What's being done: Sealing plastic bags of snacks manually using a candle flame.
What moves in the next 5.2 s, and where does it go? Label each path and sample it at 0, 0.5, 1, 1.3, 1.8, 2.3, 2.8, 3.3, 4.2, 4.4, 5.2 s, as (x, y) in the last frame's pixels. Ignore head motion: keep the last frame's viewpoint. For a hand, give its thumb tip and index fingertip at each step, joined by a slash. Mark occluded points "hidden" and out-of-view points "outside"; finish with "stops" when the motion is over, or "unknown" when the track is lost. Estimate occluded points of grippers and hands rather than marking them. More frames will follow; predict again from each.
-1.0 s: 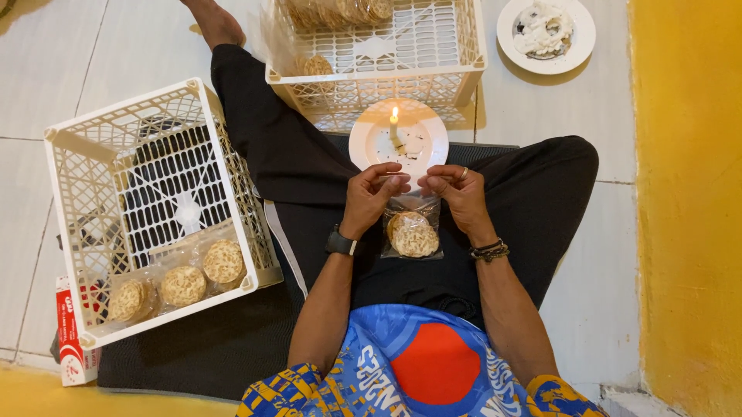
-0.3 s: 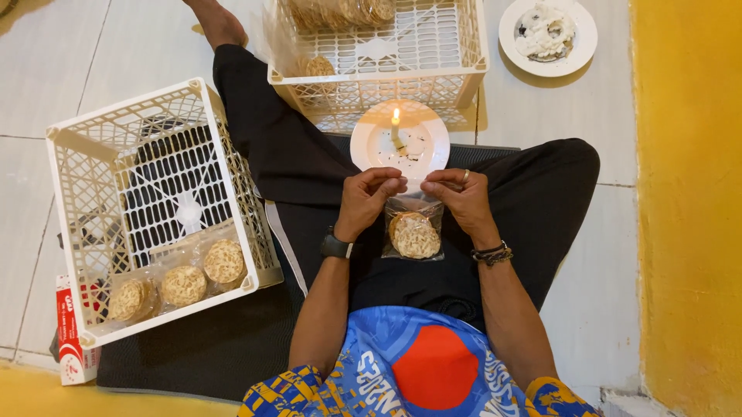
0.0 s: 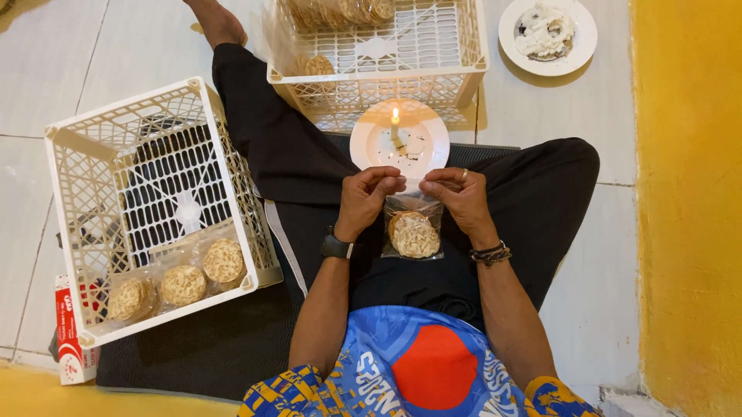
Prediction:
left hand: (396, 177)/(399, 172) (412, 189)/(406, 165) stops
right hand: (423, 185)/(427, 175) (417, 187)/(421, 177) (426, 186)/(427, 174) (432, 182)/(432, 169) (430, 181)/(430, 173) (428, 183)/(428, 170) (427, 183)/(428, 171) (428, 182)/(427, 172) (435, 176)/(436, 161) (424, 184)/(429, 162) (422, 181)/(426, 175)

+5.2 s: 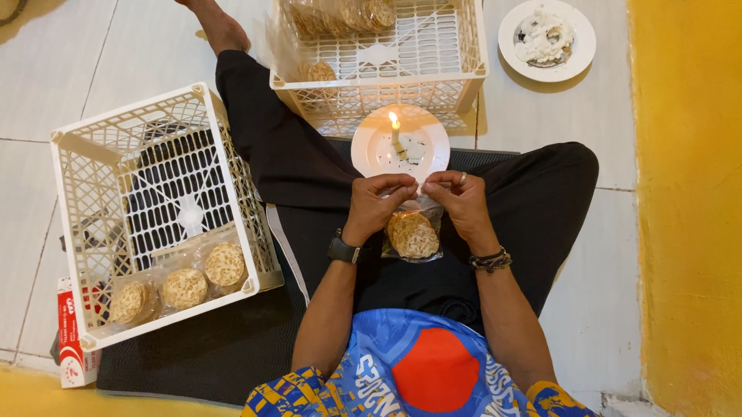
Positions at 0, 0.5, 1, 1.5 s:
right hand: (423, 186)/(427, 180) (446, 176)/(451, 162) (417, 189)/(421, 182) (422, 185)/(425, 182)

